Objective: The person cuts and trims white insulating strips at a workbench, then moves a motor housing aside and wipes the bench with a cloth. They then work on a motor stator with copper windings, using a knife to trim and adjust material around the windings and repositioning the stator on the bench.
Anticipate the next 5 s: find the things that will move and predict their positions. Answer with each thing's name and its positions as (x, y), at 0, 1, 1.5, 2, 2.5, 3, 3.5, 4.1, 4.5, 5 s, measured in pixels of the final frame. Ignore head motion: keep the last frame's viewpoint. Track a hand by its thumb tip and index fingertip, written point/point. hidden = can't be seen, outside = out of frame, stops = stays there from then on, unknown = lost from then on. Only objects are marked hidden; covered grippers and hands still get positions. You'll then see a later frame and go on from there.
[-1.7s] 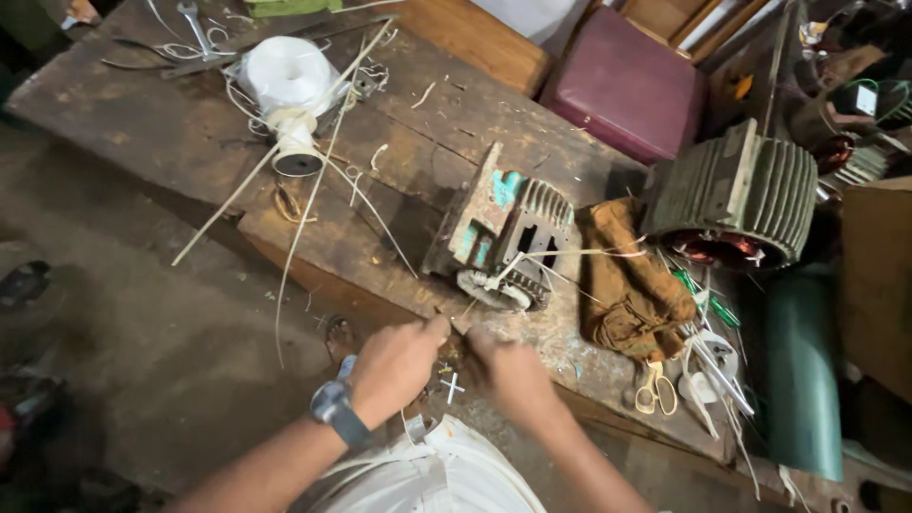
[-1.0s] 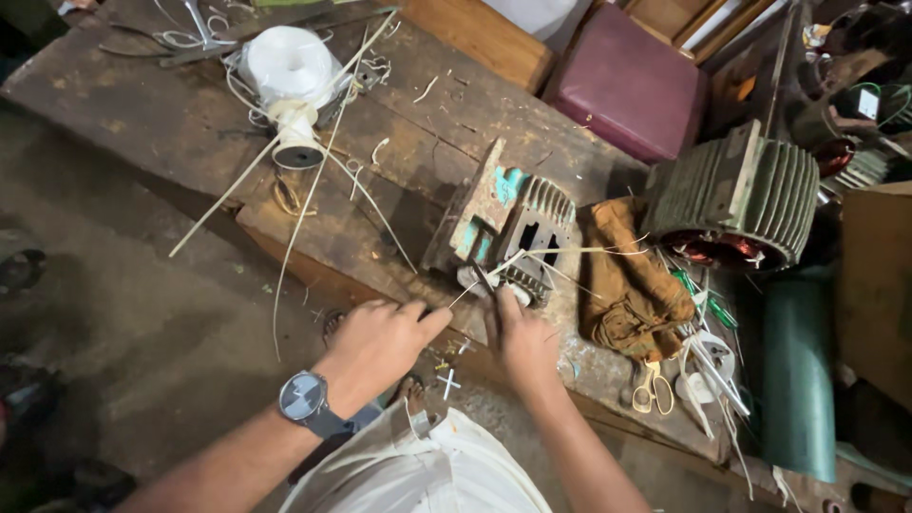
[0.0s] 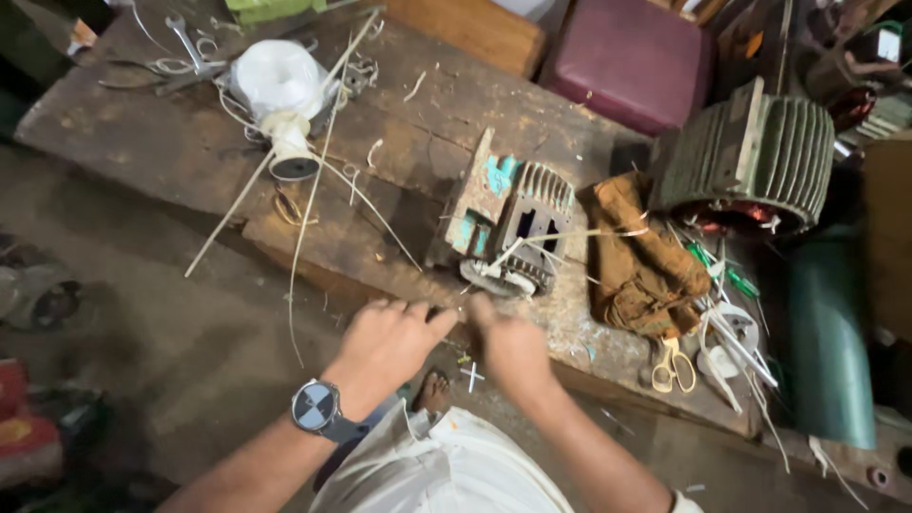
dark-bladed knife: (473, 331) (492, 313) (479, 339) (509, 311) (468, 338) (542, 298) (541, 310) (460, 327) (493, 284) (464, 325)
left hand: (422, 331)/(433, 323) (449, 330)/(445, 327) (422, 337)/(441, 324) (444, 336)/(453, 326) (423, 337)/(443, 326) (492, 311)/(501, 272) (500, 281)/(503, 256) (443, 320)/(440, 314) (442, 332)/(438, 327) (416, 329)/(443, 310)
right hand: (477, 324)/(480, 310) (494, 328)/(497, 308) (486, 336)/(489, 310) (495, 335)/(505, 307) (478, 328)/(485, 311) (525, 326)/(525, 329) (534, 332)/(534, 340) (473, 329)/(480, 312) (473, 327)/(481, 307) (483, 317)/(487, 304)

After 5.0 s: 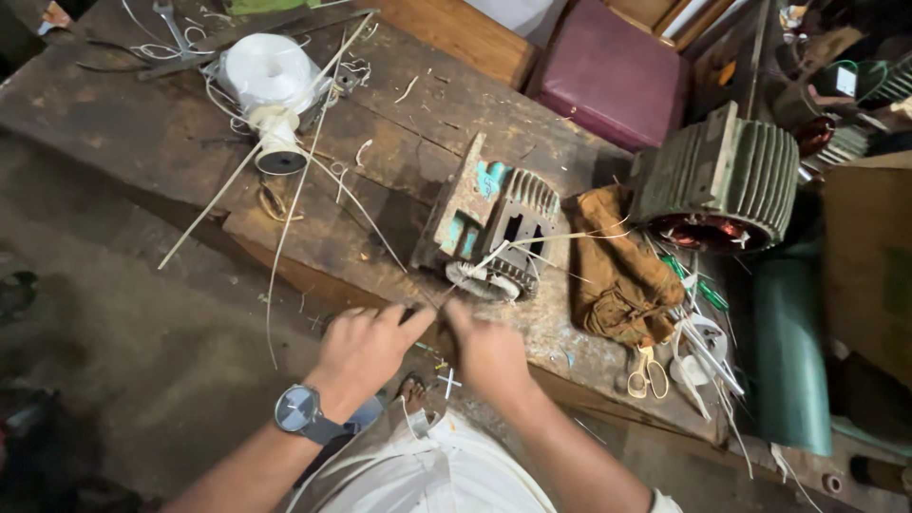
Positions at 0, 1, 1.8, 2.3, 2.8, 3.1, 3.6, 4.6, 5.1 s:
dark-bladed knife: (446, 328) (454, 334) (486, 298) (445, 319) (474, 284) (464, 309) (491, 312) (455, 344) (452, 327)
left hand: (399, 330)/(426, 311) (424, 333)/(424, 324) (413, 327)/(422, 321) (432, 333)/(430, 328) (411, 316)/(426, 306) (410, 321)/(423, 310) (435, 323)/(434, 322) (421, 336)/(427, 326) (419, 333)/(427, 328)
right hand: (466, 321)/(469, 308) (457, 331)/(460, 307) (467, 330)/(470, 310) (465, 341)/(469, 308) (464, 327)/(472, 302) (460, 343)/(463, 314) (485, 320)/(490, 304) (465, 341)/(466, 316) (465, 331)/(483, 309)

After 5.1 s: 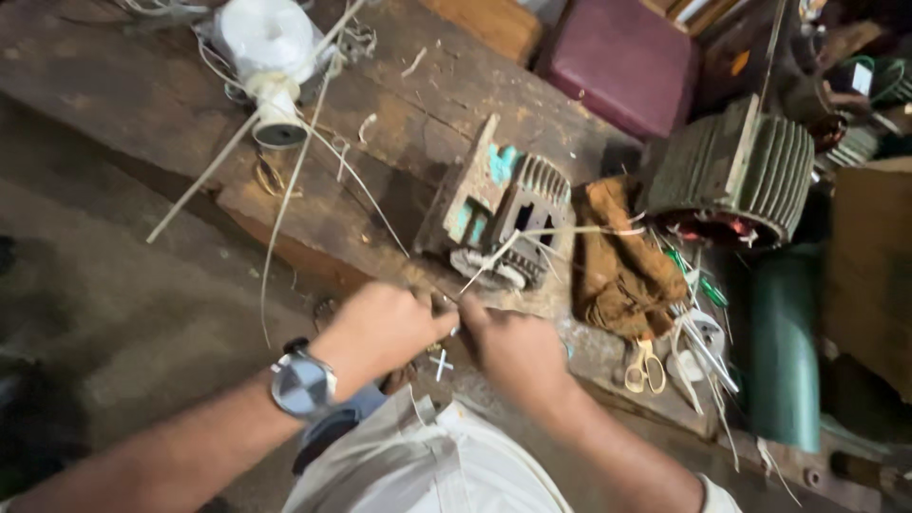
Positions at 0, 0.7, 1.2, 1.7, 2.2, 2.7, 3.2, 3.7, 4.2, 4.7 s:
dark-bladed knife: (459, 316) (528, 297) hidden hidden hidden (546, 341) hidden hidden hidden hidden
left hand: (424, 321)/(433, 316) (475, 289)/(459, 263) (425, 319)/(433, 312) (408, 335)/(416, 326) (412, 331)/(410, 331) (303, 387)/(291, 379) (366, 278)/(359, 274) (408, 231)/(410, 225) (484, 211)/(478, 208) (547, 171)/(538, 152)
right hand: (471, 321)/(491, 300) (511, 316)/(512, 313) (487, 317)/(493, 308) (466, 329)/(467, 301) (456, 334)/(458, 318) (542, 348)/(549, 340) (538, 283)/(563, 255) (520, 302)/(578, 274) (496, 277)/(558, 251) (500, 270)/(563, 245)

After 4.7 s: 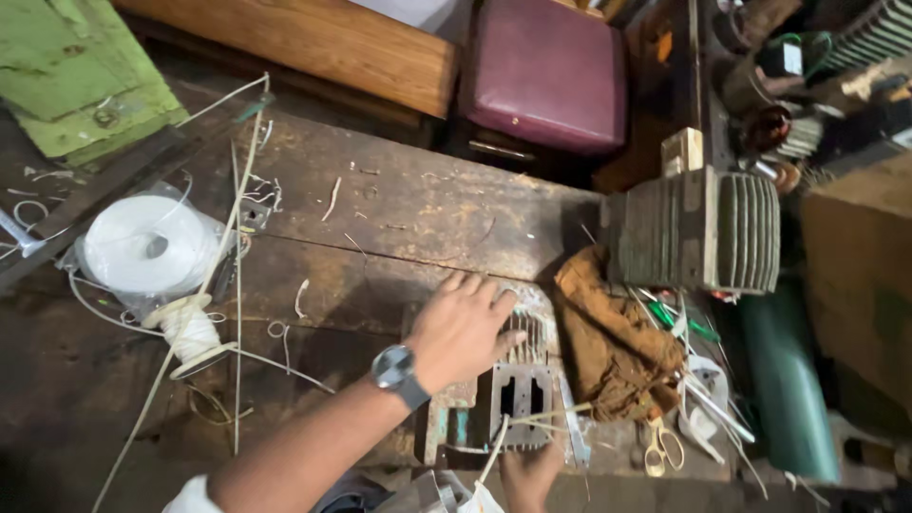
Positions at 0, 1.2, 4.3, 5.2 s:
grey and turquoise motor housing with white leads: (499, 373) (462, 353) hidden hidden
orange-brown cloth: (616, 339) (616, 339) (616, 339) (586, 326)
left hand: (521, 339)/(503, 303) (432, 346)/(408, 285) unknown
right hand: (497, 427)/(555, 378) (529, 269)/(489, 244) (643, 507)/(675, 490) (699, 448)/(741, 407)

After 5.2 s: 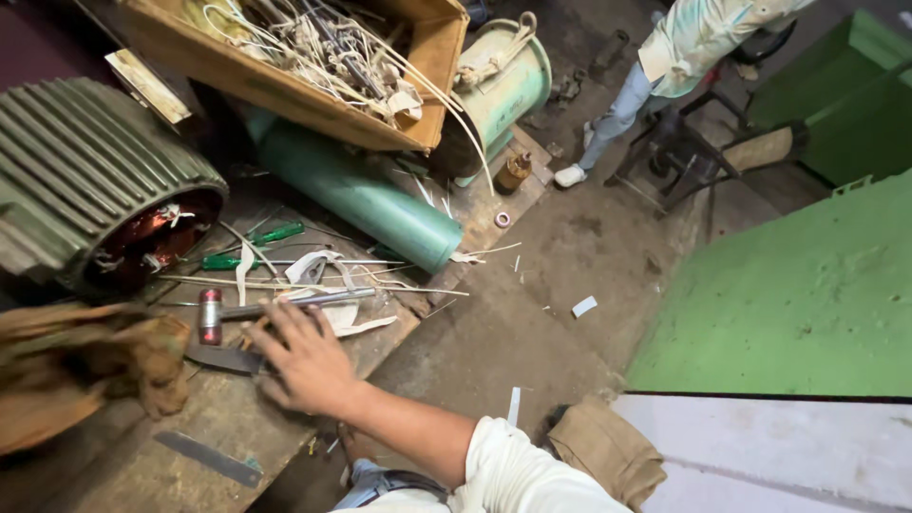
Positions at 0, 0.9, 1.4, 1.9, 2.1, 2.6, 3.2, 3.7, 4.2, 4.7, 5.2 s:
orange-brown cloth: (86, 373) outside outside outside outside outside outside outside outside outside outside
steel ruler: (208, 457) (208, 457) (208, 457) (208, 457) (208, 457) (208, 457) (196, 410) (187, 373) (209, 358) stops
right hand: (241, 380)/(229, 310) (135, 438)/(130, 348) outside outside outside outside (122, 463)/(104, 417) (66, 466)/(72, 396) outside/(112, 508) outside outside

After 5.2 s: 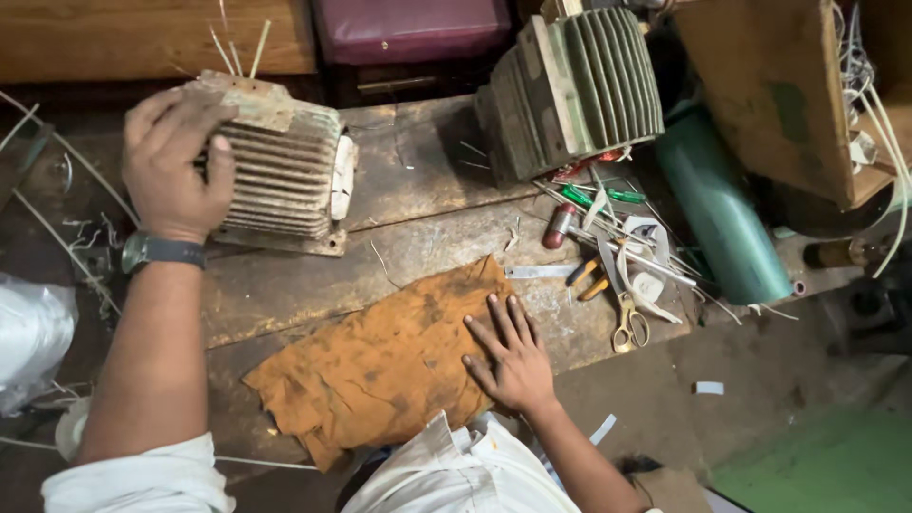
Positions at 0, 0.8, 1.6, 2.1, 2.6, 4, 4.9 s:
grey and turquoise motor housing with white leads: (264, 164) (229, 208) (197, 205) stops
orange-brown cloth: (382, 363) (382, 363) (393, 363) (411, 361) (394, 363) stops
green-handled screwdriver: (577, 195) (577, 195) (577, 195) (577, 195) (577, 195) (627, 190) hidden
green-handled screwdriver: (623, 195) (623, 195) (623, 195) (623, 195) (623, 195) (675, 208) hidden
white thread spool: (74, 427) (74, 427) (74, 427) (74, 427) (155, 411) (259, 422) (259, 422)
left hand: (245, 102)/(253, 69) (128, 152)/(83, 149) (76, 154)/(2, 135) (446, 336)/(447, 328) (200, 372)/(184, 371) (467, 337)/(443, 319) (455, 376)/(442, 362)
right hand: (448, 348)/(452, 295) (416, 241)/(419, 200) (501, 298)/(496, 287) (545, 407)/(541, 395) (568, 400)/(568, 372) (605, 216)/(620, 175) (653, 201)/(638, 187)

